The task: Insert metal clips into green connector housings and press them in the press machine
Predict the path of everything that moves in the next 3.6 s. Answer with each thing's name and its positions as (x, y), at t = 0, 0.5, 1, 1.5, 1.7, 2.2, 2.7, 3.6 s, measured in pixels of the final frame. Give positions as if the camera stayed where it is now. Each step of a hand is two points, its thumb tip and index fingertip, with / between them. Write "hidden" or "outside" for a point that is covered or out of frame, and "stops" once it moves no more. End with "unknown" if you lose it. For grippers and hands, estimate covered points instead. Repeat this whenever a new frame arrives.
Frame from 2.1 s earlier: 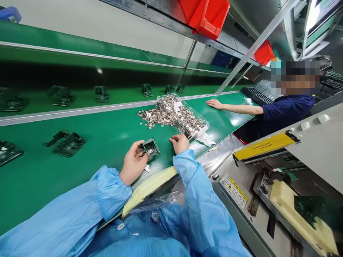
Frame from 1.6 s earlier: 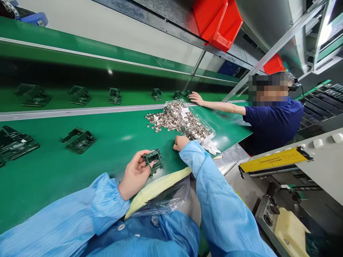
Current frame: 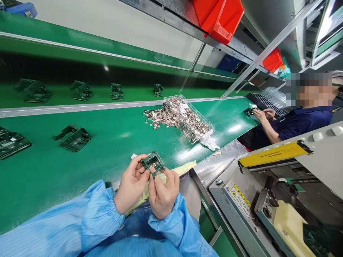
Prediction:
green connector housing: (154, 163) (160, 168) (178, 180) (174, 178) (174, 176) (174, 175) (176, 177) (178, 180)
left hand: (153, 170)/(148, 158) (159, 176)/(153, 163) (179, 189)/(170, 170) (175, 186)/(166, 170) (175, 184)/(165, 169) (175, 182)/(167, 168) (175, 184)/(168, 170) (178, 187)/(171, 173)
right hand: (155, 178)/(152, 169) (161, 179)/(160, 167) (182, 195)/(183, 180) (176, 191)/(175, 178) (175, 191)/(176, 177) (176, 187)/(175, 175) (177, 190)/(179, 177) (178, 193)/(176, 180)

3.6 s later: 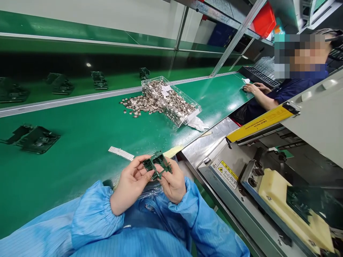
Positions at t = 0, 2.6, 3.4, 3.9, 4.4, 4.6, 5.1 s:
green connector housing: (301, 203) (196, 129) (130, 71) stops
green connector housing: (99, 80) (99, 80) (111, 78) (100, 119) (93, 128) (90, 127) (120, 155)
left hand: (156, 171)/(150, 159) (191, 136)/(196, 118) (121, 83)/(114, 72) (112, 126)/(99, 107) (99, 134)/(80, 114) (98, 136)/(84, 122) (122, 165)/(117, 146)

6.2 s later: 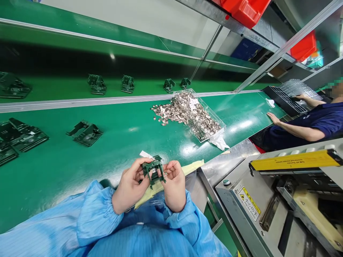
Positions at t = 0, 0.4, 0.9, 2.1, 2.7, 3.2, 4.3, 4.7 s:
green connector housing: (154, 171) (135, 146) (135, 144) (137, 144) (139, 145) (139, 144) (191, 158) (192, 165)
strip of metal clips: (146, 155) (146, 155) (157, 162) (182, 163) (163, 160) (164, 158) (175, 180) (173, 180)
left hand: (152, 172)/(152, 163) (142, 153)/(132, 145) (144, 153)/(131, 143) (142, 151)/(134, 146) (143, 151)/(134, 145) (144, 150)/(135, 144) (195, 167)/(194, 157) (191, 170)/(196, 162)
right hand: (156, 171)/(166, 169) (168, 168)/(171, 161) (166, 170)/(166, 164) (186, 155)/(187, 152) (169, 148)/(169, 140) (167, 161)/(156, 156) (178, 182)/(172, 186) (178, 184)/(171, 188)

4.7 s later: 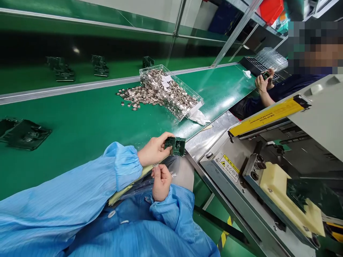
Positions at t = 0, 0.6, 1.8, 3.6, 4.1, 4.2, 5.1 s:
green connector housing: (300, 193) (300, 193) (300, 193) hidden (213, 159) (189, 73) (141, 61)
green connector housing: (175, 146) (174, 143) (156, 153) (306, 184) stops
green connector housing: (100, 66) (100, 66) (100, 66) (100, 66) (100, 66) (100, 66) (119, 60)
strip of metal clips: (156, 165) (156, 166) hidden hidden (160, 156) stops
left hand: (169, 149)/(174, 140) (171, 148)/(173, 138) (151, 159)/(152, 145) unknown
right hand: (157, 167)/(153, 173) (157, 167)/(154, 173) (157, 153)/(163, 152) unknown

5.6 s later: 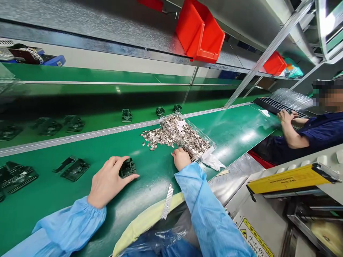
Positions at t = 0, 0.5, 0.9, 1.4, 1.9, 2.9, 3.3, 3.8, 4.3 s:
green connector housing: (128, 168) (124, 171) (141, 181) (157, 192) (156, 196) (155, 207) (180, 196) (180, 201) (181, 202)
strip of metal clips: (168, 201) (168, 201) (167, 201) (166, 207) (170, 191) (169, 196) (162, 219) hidden hidden
left hand: (135, 174)/(129, 157) (127, 179)/(124, 162) (144, 193)/(140, 173) (155, 203)/(157, 183) (152, 198)/(155, 187) (154, 210)/(154, 194) (184, 206)/(180, 191) (183, 211)/(180, 196) (181, 210)/(181, 195)
right hand: (174, 154)/(174, 154) (175, 157)/(174, 156) (167, 187)/(166, 187) (165, 201)/(167, 195) (160, 199)/(166, 193) (177, 217)/(176, 215) (161, 220)/(160, 224) (161, 221)/(158, 224) (161, 222)/(154, 235)

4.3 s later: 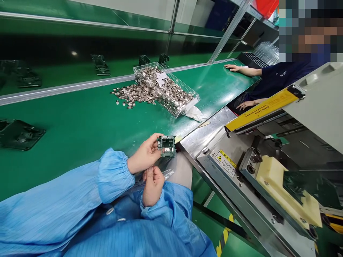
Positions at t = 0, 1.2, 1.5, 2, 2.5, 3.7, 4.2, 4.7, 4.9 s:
green connector housing: (296, 186) (296, 186) (296, 186) (296, 186) (296, 186) (209, 168) (146, 31) (135, 59) (135, 59)
green connector housing: (167, 146) (159, 142) (162, 146) (162, 150) outside (320, 196) hidden hidden hidden
green connector housing: (100, 65) (100, 65) (100, 65) (100, 65) (100, 65) (100, 65) (108, 59) (115, 53) (116, 51)
left hand: (167, 152)/(167, 141) (164, 146)/(160, 135) (161, 148)/(160, 137) (160, 152)/(163, 140) (309, 199)/(315, 164) (209, 175)/(218, 161) (154, 41)/(144, 30) (134, 68)/(124, 54) (127, 66)/(119, 53)
right hand: (150, 165)/(145, 176) (169, 152)/(169, 154) (165, 148)/(163, 148) (167, 151)/(179, 140) outside unknown

